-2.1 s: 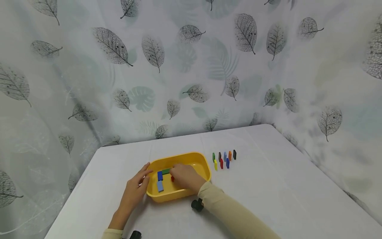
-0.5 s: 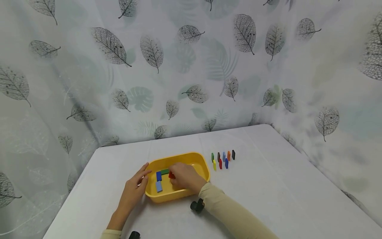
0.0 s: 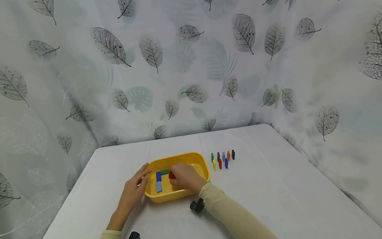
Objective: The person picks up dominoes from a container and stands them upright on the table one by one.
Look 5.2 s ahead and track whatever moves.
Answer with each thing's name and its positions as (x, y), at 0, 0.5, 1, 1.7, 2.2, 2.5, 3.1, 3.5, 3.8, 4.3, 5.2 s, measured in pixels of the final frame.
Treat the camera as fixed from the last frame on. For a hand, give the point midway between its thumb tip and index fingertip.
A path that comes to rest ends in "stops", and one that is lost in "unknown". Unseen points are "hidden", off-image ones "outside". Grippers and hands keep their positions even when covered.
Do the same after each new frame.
red domino: (172, 175) (173, 173) (180, 166) (193, 161) (199, 155) (204, 153) (215, 151) (222, 150) (227, 151) (230, 152) (231, 155)
right hand: (172, 179) (172, 177) (178, 171) (190, 164) (199, 158) (203, 156) (215, 154) (221, 152) (226, 152) (230, 154) (232, 158)

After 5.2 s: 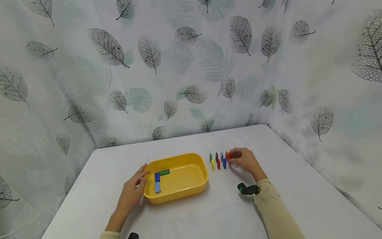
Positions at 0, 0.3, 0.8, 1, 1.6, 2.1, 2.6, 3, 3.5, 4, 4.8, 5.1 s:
right hand: (230, 158) (230, 160) (230, 161) (230, 161) (231, 155) (219, 151) (188, 162) (168, 173) (157, 184) (155, 188) (159, 186) (160, 183)

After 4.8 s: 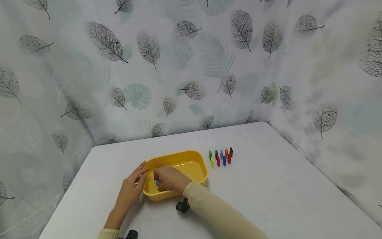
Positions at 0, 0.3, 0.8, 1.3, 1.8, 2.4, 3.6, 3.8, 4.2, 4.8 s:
light blue domino: (158, 183) (159, 180) (160, 178) (163, 173) (168, 169) (173, 166) (192, 161) (196, 161) (203, 160) (210, 162)
right hand: (158, 184) (159, 181) (159, 180) (163, 175) (167, 172) (172, 170) (192, 164) (195, 164) (203, 163) (211, 165)

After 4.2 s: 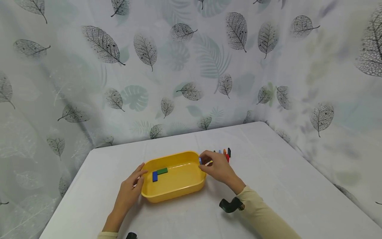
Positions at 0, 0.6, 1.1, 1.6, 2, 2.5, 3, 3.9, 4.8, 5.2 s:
light blue domino: (201, 161) (208, 162) (210, 165) (212, 167) (213, 169) stops
right hand: (200, 163) (208, 165) (211, 168) (212, 171) (213, 172) (214, 170) (192, 166) (161, 173) (165, 176) (163, 176)

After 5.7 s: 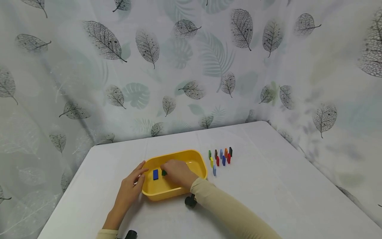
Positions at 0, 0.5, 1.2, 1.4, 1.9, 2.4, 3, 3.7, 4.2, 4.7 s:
green domino: (164, 173) (165, 169) (173, 162) (176, 161) (188, 161) (198, 158) (210, 157) (216, 158) (218, 159) (219, 163)
right hand: (166, 175) (165, 174) (172, 166) (176, 165) (187, 164) (198, 162) (210, 160) (216, 161) (218, 162) (220, 165)

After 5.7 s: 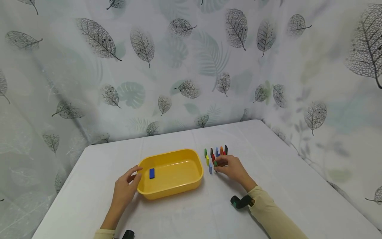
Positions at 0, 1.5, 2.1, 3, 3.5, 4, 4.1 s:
right hand: (216, 166) (196, 159) (160, 169) (150, 178) (155, 177) stops

